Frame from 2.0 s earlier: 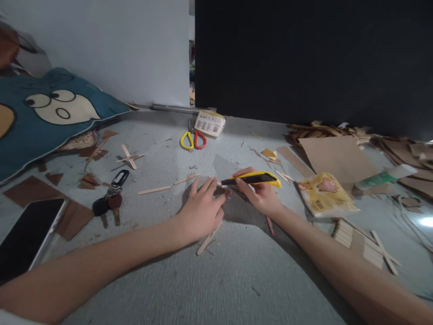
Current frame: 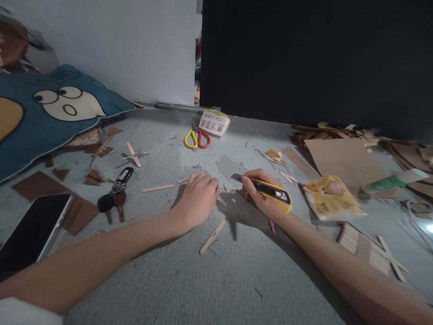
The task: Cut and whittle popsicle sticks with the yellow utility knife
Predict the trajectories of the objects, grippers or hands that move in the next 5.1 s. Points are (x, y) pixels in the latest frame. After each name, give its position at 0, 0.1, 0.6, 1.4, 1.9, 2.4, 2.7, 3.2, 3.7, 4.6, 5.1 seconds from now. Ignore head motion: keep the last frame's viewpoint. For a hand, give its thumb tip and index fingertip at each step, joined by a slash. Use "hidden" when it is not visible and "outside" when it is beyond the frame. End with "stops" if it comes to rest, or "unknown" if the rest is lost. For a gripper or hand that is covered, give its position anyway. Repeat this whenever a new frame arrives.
yellow utility knife: (265, 188) (264, 189) (265, 177) (259, 180) (260, 181) (258, 179) (254, 175) (254, 175) (248, 172) stops
left hand: (218, 189)/(216, 194) (218, 190)/(216, 194) (220, 190)/(225, 182) (226, 200)/(229, 187) (225, 201)/(229, 187) (223, 200)/(227, 189) (224, 200)/(226, 190) (224, 199)/(225, 190) (224, 200)/(224, 188) (229, 204)/(227, 190) (230, 204)/(226, 190)
right hand: (241, 177)/(242, 181) (242, 178)/(240, 180) (242, 175)/(237, 179) (237, 182)/(236, 185) (237, 183)/(237, 186) (232, 184)/(237, 187) (228, 181)/(234, 186) (225, 182)/(225, 164) (258, 142)/(255, 167) (263, 142)/(263, 171) (260, 144)/(263, 172)

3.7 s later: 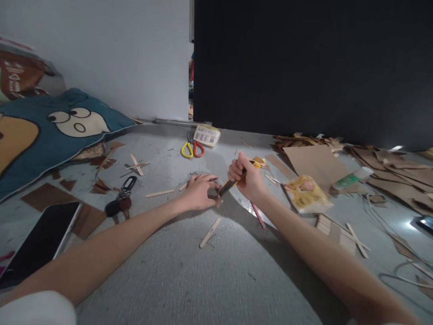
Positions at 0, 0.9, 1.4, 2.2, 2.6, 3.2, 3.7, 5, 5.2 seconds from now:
right hand: (243, 150)/(244, 171) (247, 150)/(250, 174) (245, 152)/(251, 175) (237, 156)/(248, 176) (236, 159)/(247, 176) stops

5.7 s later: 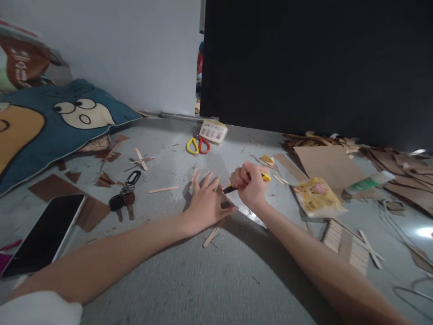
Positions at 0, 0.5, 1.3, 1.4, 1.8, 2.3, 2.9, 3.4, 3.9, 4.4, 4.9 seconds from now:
yellow utility knife: (246, 183) (247, 182) (247, 174) (247, 174) (247, 176) (251, 179) stops
left hand: (237, 204)/(226, 191) (227, 213)/(227, 191) (225, 212)/(227, 190) (225, 212)/(227, 189) (225, 211)/(228, 189) (230, 209)/(228, 187) stops
right hand: (242, 162)/(251, 184) (244, 161)/(253, 182) (246, 152)/(255, 168) (246, 152)/(256, 167) (245, 155)/(256, 167) (254, 151)/(259, 178) (255, 153)/(259, 179) (249, 152)/(256, 175) (254, 152)/(260, 172) (255, 159)/(262, 172) (257, 153)/(262, 175)

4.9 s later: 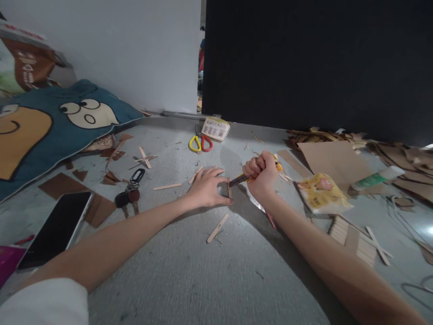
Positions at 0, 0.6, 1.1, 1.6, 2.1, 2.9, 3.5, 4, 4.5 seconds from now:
yellow utility knife: (253, 173) (249, 178) (251, 172) (251, 172) (253, 172) hidden hidden (277, 153) (238, 172)
short popsicle stick piece: (229, 190) (230, 192) (230, 189) (230, 192) (229, 190) (228, 188) (230, 185) (223, 174) (228, 177)
left hand: (233, 205)/(231, 184) (234, 205)/(230, 184) (232, 204)/(230, 183) (234, 204)/(230, 183) (233, 204)/(231, 183) (234, 204)/(230, 178) (231, 202)/(232, 175) (230, 185)/(225, 166) (230, 186)/(230, 166)
right hand: (260, 149)/(265, 171) (247, 156)/(254, 180) (254, 148)/(261, 167) (254, 153)/(262, 167) (258, 145)/(264, 169) unknown

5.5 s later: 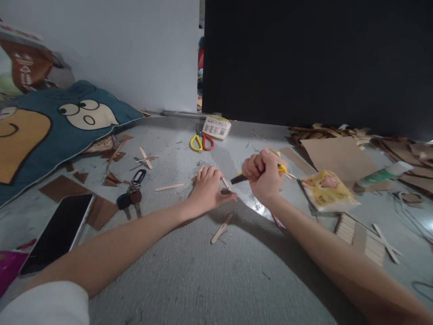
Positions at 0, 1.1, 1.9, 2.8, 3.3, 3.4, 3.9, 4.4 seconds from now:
yellow utility knife: (258, 173) (251, 178) (250, 180) (251, 177) (253, 176) (253, 178) (251, 181) (253, 184)
right hand: (272, 141)/(264, 171) (256, 152)/(255, 177) (253, 161)/(251, 182) (253, 155)/(253, 177) (262, 151)/(260, 176) (261, 152)/(259, 177) (257, 159)/(252, 182) (260, 164)/(254, 187)

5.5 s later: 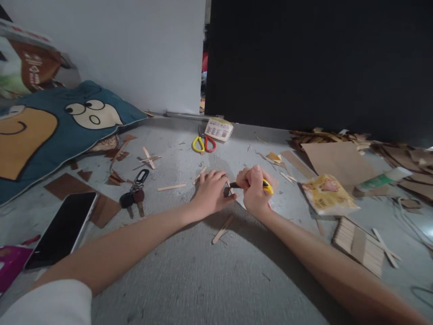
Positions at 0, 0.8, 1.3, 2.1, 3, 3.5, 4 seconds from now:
yellow utility knife: (252, 186) (269, 178) (259, 177) (251, 180) stops
right hand: (255, 167)/(251, 188) (278, 153)/(272, 179) (266, 151)/(260, 175) (257, 158)/(252, 178) (256, 163)/(251, 183) (258, 165)/(254, 185) (259, 160)/(255, 181)

